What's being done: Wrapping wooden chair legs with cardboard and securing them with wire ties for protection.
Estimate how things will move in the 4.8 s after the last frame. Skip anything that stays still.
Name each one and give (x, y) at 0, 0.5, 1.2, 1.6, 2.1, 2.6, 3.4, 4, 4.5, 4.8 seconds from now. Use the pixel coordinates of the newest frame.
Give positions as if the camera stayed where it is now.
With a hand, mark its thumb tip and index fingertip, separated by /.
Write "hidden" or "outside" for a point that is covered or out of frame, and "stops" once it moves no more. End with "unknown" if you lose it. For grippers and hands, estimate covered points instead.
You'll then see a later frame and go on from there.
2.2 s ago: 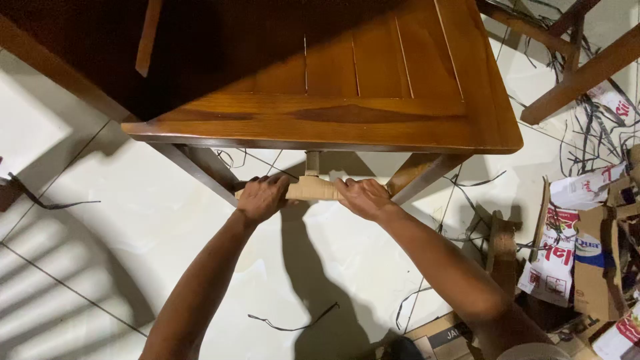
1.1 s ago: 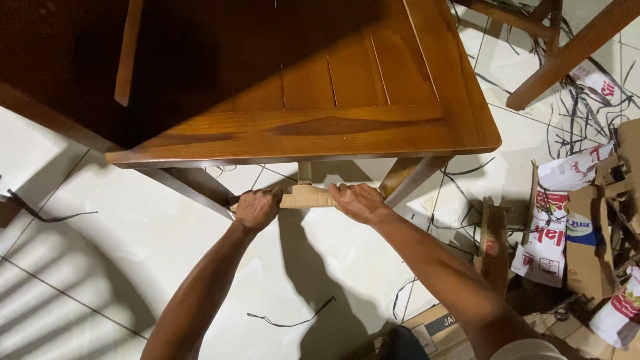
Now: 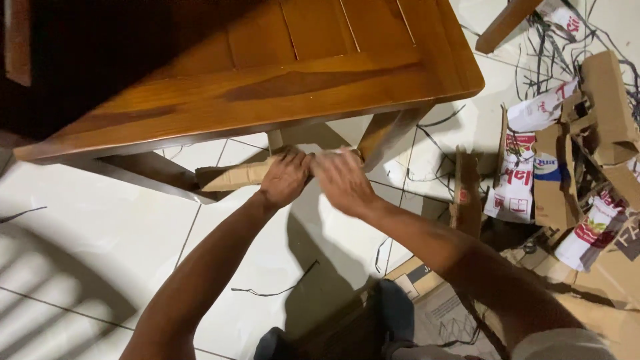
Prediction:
thin black tie: (280, 292) (281, 276) (319, 220) (343, 182) (335, 174) (332, 168) (333, 168) (341, 166) (345, 164) (346, 159)
left hand: (311, 167)/(308, 164) (313, 172)/(307, 169) (316, 171)/(313, 167) (321, 170)/(317, 165) (314, 171)/(315, 166) (334, 151)/(330, 155) (322, 150)/(316, 166) (337, 152)/(335, 154) (338, 155)/(340, 155) (338, 158)/(338, 164)
right hand: (319, 174)/(315, 163) (305, 260)/(313, 259) (326, 230)/(320, 212) (344, 194)/(343, 191) (331, 157)/(330, 163) (333, 157)/(337, 167) (335, 162)/(340, 166) (348, 174)/(347, 177) (350, 173)/(341, 167) (348, 166)/(346, 170)

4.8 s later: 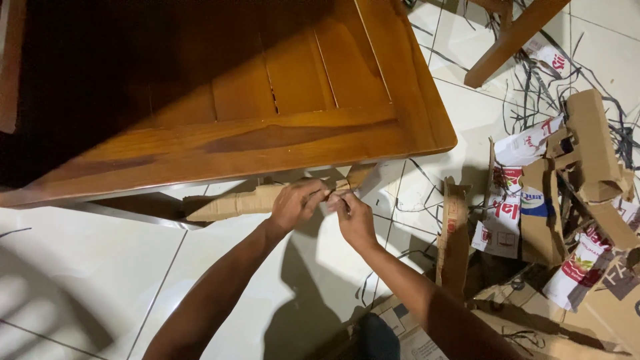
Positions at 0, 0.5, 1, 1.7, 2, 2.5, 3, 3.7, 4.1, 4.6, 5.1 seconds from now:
left hand: (325, 192)/(325, 197) (327, 191)/(323, 196) (330, 199)/(329, 198) (330, 199)/(330, 193) (331, 195)/(328, 198) (324, 178)/(317, 190) (322, 186)/(324, 169) (327, 181)/(326, 193) (333, 196)/(329, 189) (331, 196)/(315, 197) (326, 193)/(323, 194)
right hand: (335, 198)/(334, 202) (332, 205)/(331, 209) (338, 198)/(334, 202) (337, 198)/(331, 195) (335, 200)/(331, 197) (341, 215)/(338, 216) (337, 211)/(337, 214) (337, 213)/(333, 206) (334, 209)/(336, 213) stops

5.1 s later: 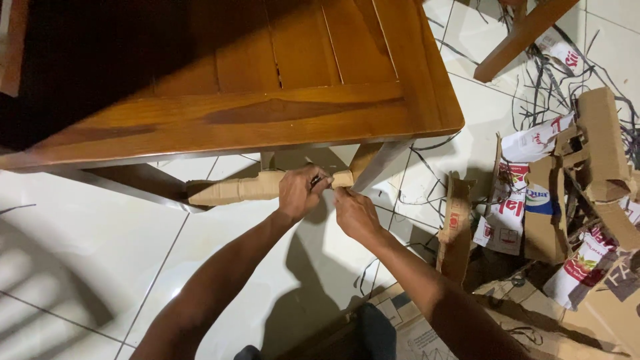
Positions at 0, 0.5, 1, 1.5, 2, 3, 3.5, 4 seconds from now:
right hand: (336, 200)/(337, 200) (336, 200)/(335, 187) (332, 192)/(330, 194) (328, 188)/(330, 191) (338, 189)/(337, 188) (334, 189)/(331, 187) stops

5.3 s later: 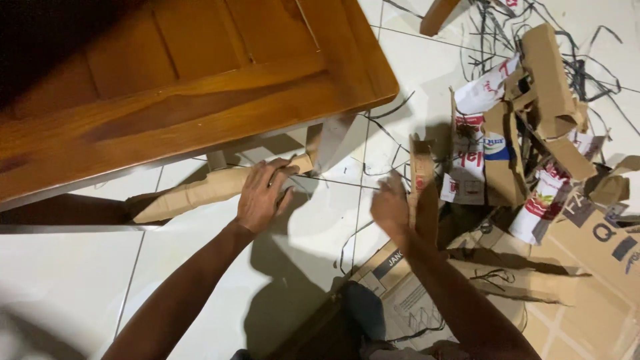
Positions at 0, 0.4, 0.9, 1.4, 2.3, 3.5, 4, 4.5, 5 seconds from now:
thin black tie: (382, 173) (388, 176) (311, 222) (296, 210) (277, 201) (248, 203) (270, 205) (237, 203) (242, 203)
left hand: (294, 186)/(294, 172) (321, 221)/(320, 216) (303, 233)/(302, 221) (271, 247)/(269, 235) (243, 206)/(235, 195) (237, 184)/(237, 175) (238, 185)/(240, 173) (238, 195)/(234, 178) (248, 179)/(245, 163)
right hand: (364, 196)/(367, 193) (387, 200)/(383, 185) (330, 222)/(327, 216) (331, 225)/(322, 218) (283, 218)/(280, 216) (261, 221)/(264, 223) (268, 214)/(270, 216) (241, 189)/(246, 200) (245, 181)/(243, 191)

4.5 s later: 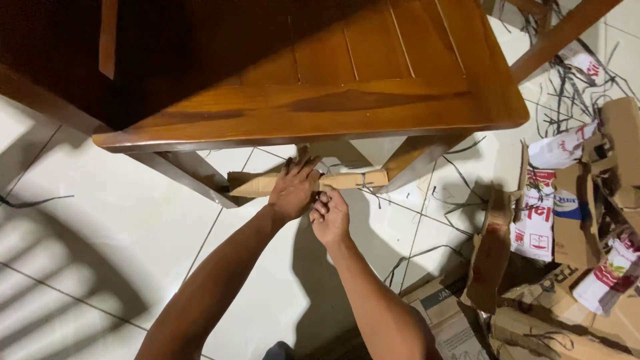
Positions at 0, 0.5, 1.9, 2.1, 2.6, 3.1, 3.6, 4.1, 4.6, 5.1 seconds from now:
thin black tie: (320, 198) (322, 200) (327, 185) (327, 190) (327, 188) (325, 184) stops
left hand: (317, 193)/(317, 177) (337, 179)/(333, 166) (327, 181)/(323, 183) (326, 184)/(322, 187) (326, 187)/(324, 191) (325, 187)/(324, 188) (323, 185)/(323, 185) (331, 191)/(326, 185) (320, 172)/(323, 175) (324, 167)/(326, 169)
right hand: (326, 187)/(328, 197) (326, 182)/(322, 191) (324, 187)/(318, 196) (331, 203)/(327, 211) (328, 198)/(330, 195) (326, 191)/(322, 190) (332, 189)/(331, 187) (335, 185)/(332, 188) (334, 192)/(333, 194) (331, 202)/(326, 195)

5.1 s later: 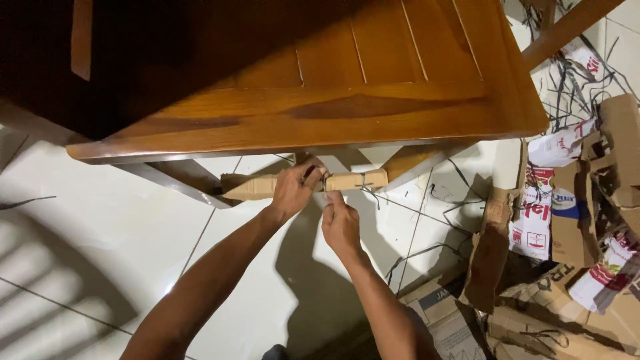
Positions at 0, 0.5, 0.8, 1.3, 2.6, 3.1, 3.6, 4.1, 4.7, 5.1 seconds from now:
left hand: (323, 168)/(325, 171) (324, 168)/(323, 168) (326, 186)/(326, 179) (323, 185)/(323, 185) (323, 184)/(322, 182) (325, 183)/(323, 184) (324, 188)/(322, 184) (321, 188)/(320, 185) stops
right hand: (330, 204)/(325, 197) (329, 206)/(324, 203) (330, 207)/(323, 202) (335, 204)/(324, 201) (328, 207)/(328, 190) (323, 191)/(322, 195) (334, 189)/(330, 188) (330, 188)/(325, 186) stops

